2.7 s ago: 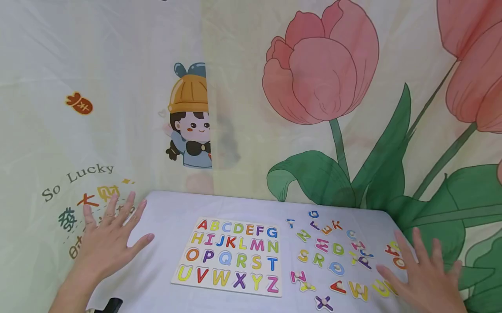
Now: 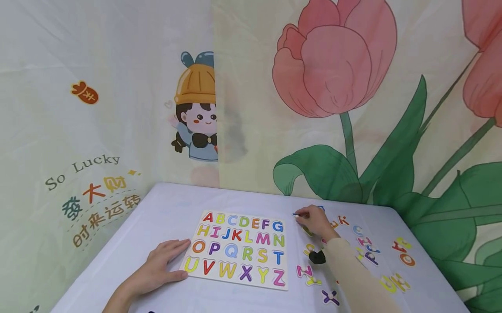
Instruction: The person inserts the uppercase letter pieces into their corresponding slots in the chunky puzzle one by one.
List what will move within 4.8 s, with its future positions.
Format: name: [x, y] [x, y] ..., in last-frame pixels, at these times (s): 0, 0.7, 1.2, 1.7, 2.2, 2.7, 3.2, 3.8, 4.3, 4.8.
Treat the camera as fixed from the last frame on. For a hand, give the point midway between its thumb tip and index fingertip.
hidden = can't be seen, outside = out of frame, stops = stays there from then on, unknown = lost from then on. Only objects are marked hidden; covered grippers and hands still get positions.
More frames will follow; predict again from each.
blue letter T piece: [296, 216] [295, 218] [288, 226] [280, 245] [277, 255] stops
right hand: [295, 218] [295, 220] [287, 227] [280, 247] [275, 256] [274, 257] [274, 258] [285, 248] [311, 229] [308, 231]

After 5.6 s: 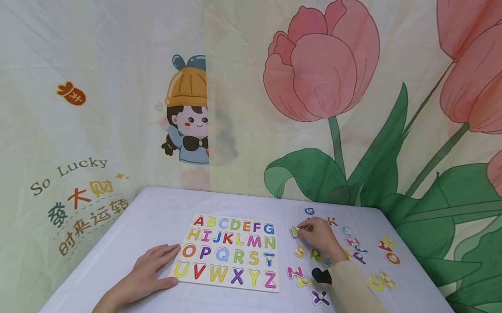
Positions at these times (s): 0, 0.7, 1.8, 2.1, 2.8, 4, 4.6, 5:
green letter N piece: [295, 231] [270, 241] stops
pink letter M piece: [318, 240] [318, 240] [318, 240] [318, 240] hidden [318, 241] [307, 236] [287, 235]
right hand: [296, 231] [272, 242] [268, 243] [268, 243] [287, 236] [316, 241] [306, 236] [286, 236]

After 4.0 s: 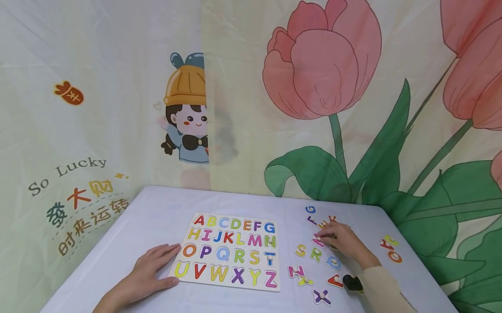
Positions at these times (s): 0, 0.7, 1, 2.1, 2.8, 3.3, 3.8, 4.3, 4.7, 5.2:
pink letter M piece: [318, 240] [308, 235] [288, 234] [253, 239] stops
right hand: [317, 240] [307, 235] [287, 235] [252, 240] [251, 239] [252, 240] [278, 237] [300, 249] [300, 251] [295, 248]

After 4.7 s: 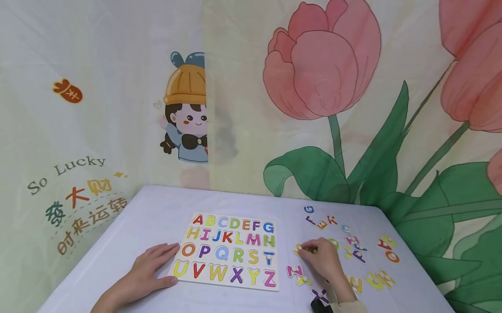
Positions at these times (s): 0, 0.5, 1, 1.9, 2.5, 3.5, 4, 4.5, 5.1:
yellow letter S piece: [299, 250] [294, 247] [267, 254] [252, 257] stops
right hand: [299, 250] [294, 247] [266, 253] [250, 258] [250, 258] [256, 254] [304, 247] [314, 254] [314, 254]

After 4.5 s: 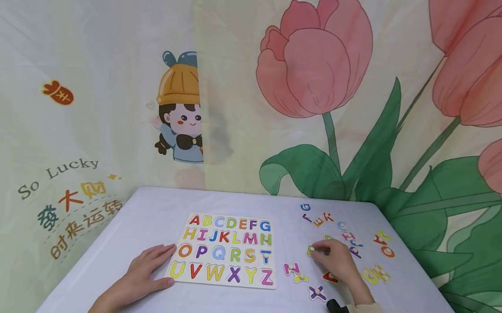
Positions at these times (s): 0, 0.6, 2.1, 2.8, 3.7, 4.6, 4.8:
green letter R piece: [311, 250] [310, 250] [233, 254] stops
right hand: [311, 251] [311, 251] [232, 254] [231, 254] [275, 263] [288, 270] [285, 272]

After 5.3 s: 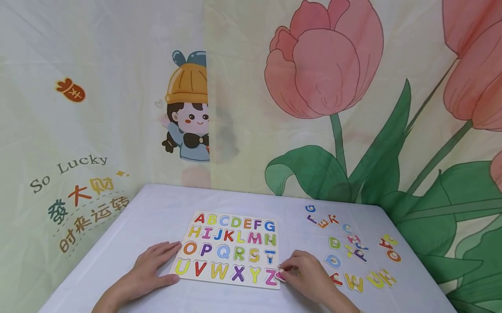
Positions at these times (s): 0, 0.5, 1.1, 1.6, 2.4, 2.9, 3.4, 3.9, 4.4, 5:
pink letter Z piece: [281, 276] [271, 276] [270, 277] [270, 277] [270, 277] [270, 277] [270, 277] [270, 277] [270, 277] hidden
green letter D piece: [334, 243] [334, 243] [334, 243] [334, 243] [334, 243] [333, 242] [309, 233] [259, 225] [237, 223] [235, 222]
right hand: [277, 274] [266, 278] [264, 279] [265, 278] [331, 241] [333, 243] [308, 234] [258, 226] [237, 222] [232, 222]

